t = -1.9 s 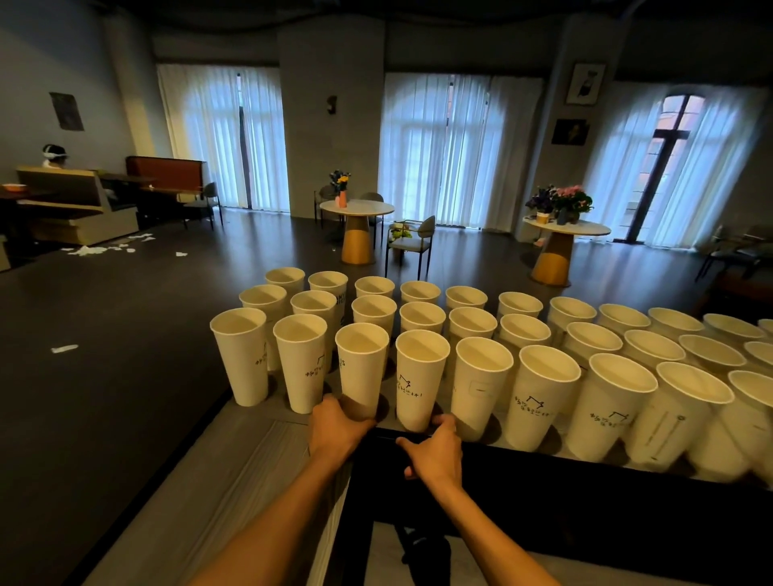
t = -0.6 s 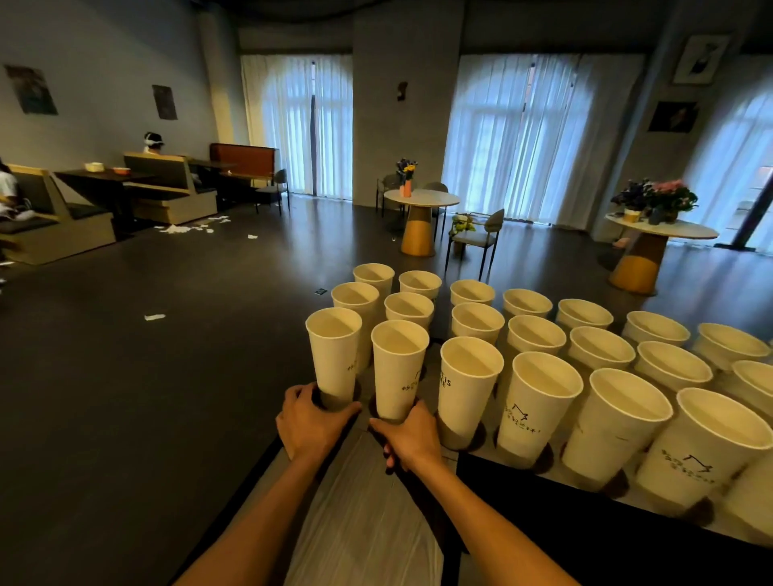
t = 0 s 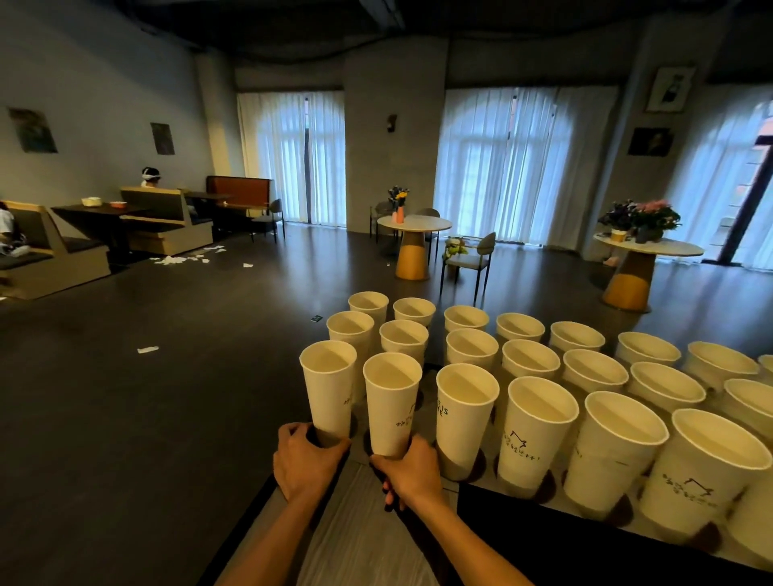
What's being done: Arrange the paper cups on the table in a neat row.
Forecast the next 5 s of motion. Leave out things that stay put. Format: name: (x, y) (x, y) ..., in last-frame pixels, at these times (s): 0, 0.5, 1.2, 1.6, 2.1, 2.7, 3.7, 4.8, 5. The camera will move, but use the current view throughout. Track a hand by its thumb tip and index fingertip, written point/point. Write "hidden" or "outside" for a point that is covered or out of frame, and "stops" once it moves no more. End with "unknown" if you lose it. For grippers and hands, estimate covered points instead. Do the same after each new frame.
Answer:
white paper cup: (529, 364) (529, 364) (521, 364) (516, 364) (508, 361) (515, 365) stops
left hand: (350, 440)/(316, 429) (328, 470)/(306, 434) (426, 307)/(428, 301) (515, 348)/(499, 352) (489, 356)/(477, 353) (502, 343)/(489, 339) (591, 365)/(595, 362) (766, 396)/(771, 394) outside
right hand: (372, 458)/(391, 450) (370, 488)/(402, 455) (458, 347)/(464, 362) (513, 347)/(521, 350) (496, 355)/(503, 359) (519, 341)/(531, 349) (647, 378)/(656, 390) outside outside

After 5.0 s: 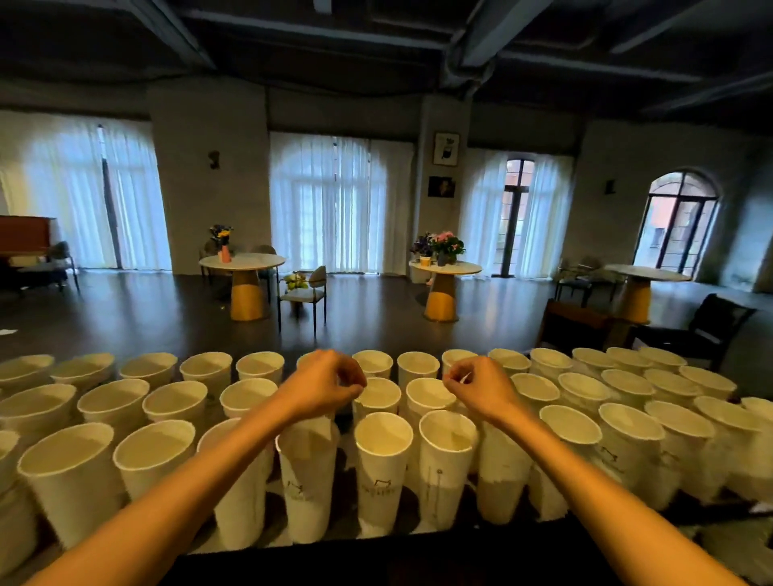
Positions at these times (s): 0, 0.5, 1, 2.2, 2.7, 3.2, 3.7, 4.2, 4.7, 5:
left hand: (365, 387)/(368, 383) (382, 376)/(382, 372) (388, 368)/(388, 365) (398, 401)/(392, 396) (395, 392)/(394, 386) (562, 447)/(543, 427) (545, 443)/(538, 431) (625, 403)/(619, 399) (656, 439)/(647, 429) (650, 438)/(647, 431)
right hand: (444, 380)/(441, 384) (437, 348)/(435, 349) (410, 354)/(411, 353) (424, 375)/(423, 374) (458, 375)/(455, 371) (569, 396)/(569, 397) (577, 383)/(573, 383) (653, 380)/(650, 378) (698, 379)/(694, 377) (731, 362)/(727, 361)

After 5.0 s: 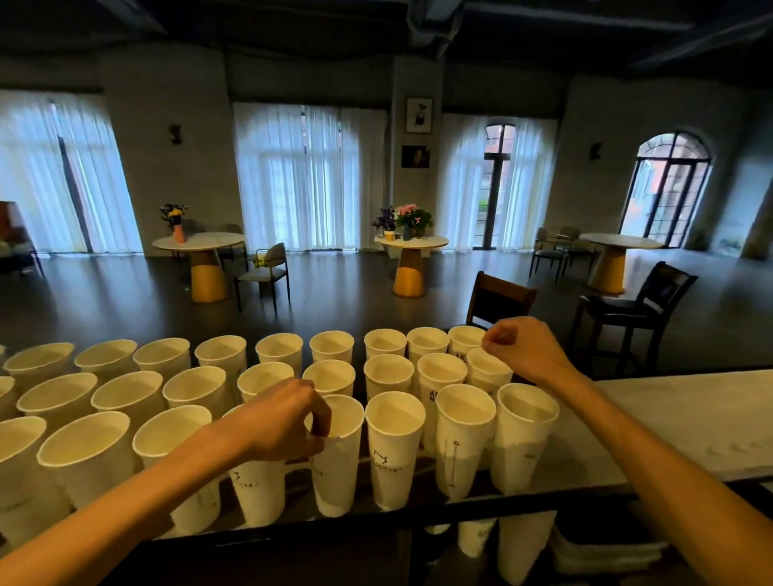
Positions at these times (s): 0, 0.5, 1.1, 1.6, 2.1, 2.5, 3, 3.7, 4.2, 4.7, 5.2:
left hand: (328, 440)/(333, 431) (462, 405)/(455, 385) (477, 427)/(482, 421) (476, 428)/(480, 417) (376, 337)/(383, 333) (373, 348)/(380, 340) (371, 352)/(375, 344) (352, 334)/(364, 317) (281, 351)/(288, 324) (91, 396)/(103, 361) (30, 466)/(46, 431)
right hand: (481, 345)/(480, 343) (508, 348)/(532, 368) (527, 410)/(520, 408) (517, 397)/(522, 401) (513, 324)/(522, 344) (509, 320)/(511, 325) (511, 322)/(513, 327) (468, 325)/(472, 322) (390, 343)/(395, 319) (281, 387)/(295, 354) (220, 416)/(233, 383)

